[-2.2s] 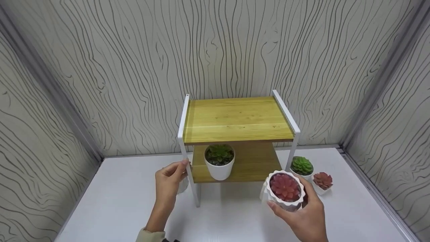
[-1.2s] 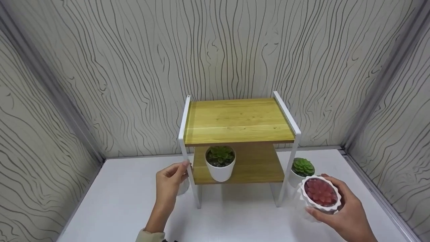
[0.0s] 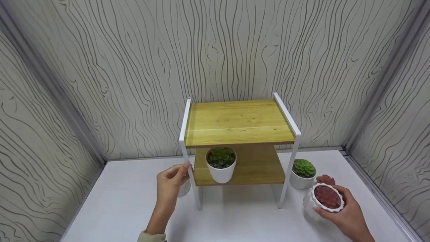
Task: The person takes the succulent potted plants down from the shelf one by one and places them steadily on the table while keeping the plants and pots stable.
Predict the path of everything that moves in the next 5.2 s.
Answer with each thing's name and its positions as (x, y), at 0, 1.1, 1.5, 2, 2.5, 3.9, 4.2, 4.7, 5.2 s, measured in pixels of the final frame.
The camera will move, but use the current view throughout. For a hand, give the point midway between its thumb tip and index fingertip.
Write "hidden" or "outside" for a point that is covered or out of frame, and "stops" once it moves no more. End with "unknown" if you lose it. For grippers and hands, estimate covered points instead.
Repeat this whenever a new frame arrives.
red succulent in scalloped white pot: (325, 201) (317, 204) stops
right hand: (327, 201) (320, 204) (320, 204) (320, 203) (321, 202) (322, 196) (321, 190) (319, 185) (313, 180)

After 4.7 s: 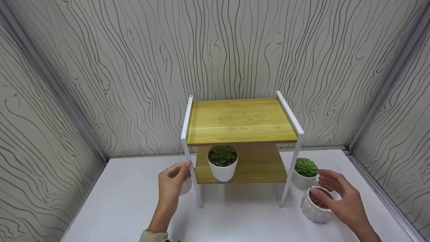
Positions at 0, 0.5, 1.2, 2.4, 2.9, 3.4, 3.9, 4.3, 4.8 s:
left hand: (196, 169) (195, 169) (193, 169) (223, 179) (230, 175) (230, 172) (229, 167) (231, 164) (228, 164)
right hand: (321, 185) (315, 180) (308, 170) (301, 162) (301, 159) stops

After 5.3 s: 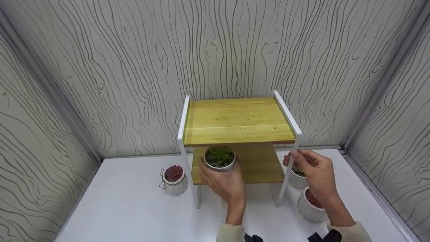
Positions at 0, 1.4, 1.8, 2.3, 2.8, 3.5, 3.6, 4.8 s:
green succulent in tapered white pot: (220, 163) (221, 162) (221, 162) (220, 164) (220, 170) (218, 173) (217, 174) (194, 183)
left hand: (224, 163) (225, 162) (225, 163) (225, 165) (225, 171) (224, 174) (223, 175) (202, 182)

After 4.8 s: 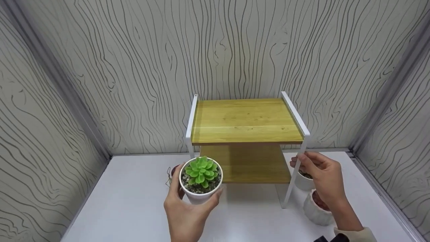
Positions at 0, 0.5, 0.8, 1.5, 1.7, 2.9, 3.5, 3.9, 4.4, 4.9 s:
green succulent in tapered white pot: (201, 181) (193, 182) (184, 180) (176, 179) (175, 180) (174, 191) (175, 197) (175, 200) stops
left hand: (209, 181) (202, 182) (192, 180) (183, 180) (182, 181) (182, 192) (181, 196) (182, 198) stops

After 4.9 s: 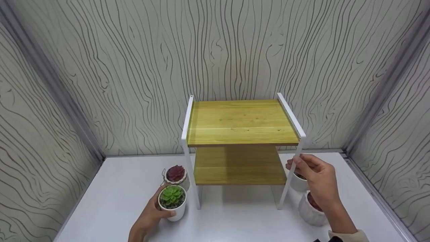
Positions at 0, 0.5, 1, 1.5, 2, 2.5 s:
left hand: (179, 201) (178, 203) (178, 204) (178, 204) (169, 199) (152, 181)
right hand: (298, 165) (298, 165) (298, 165) (298, 165) (303, 164) (324, 155)

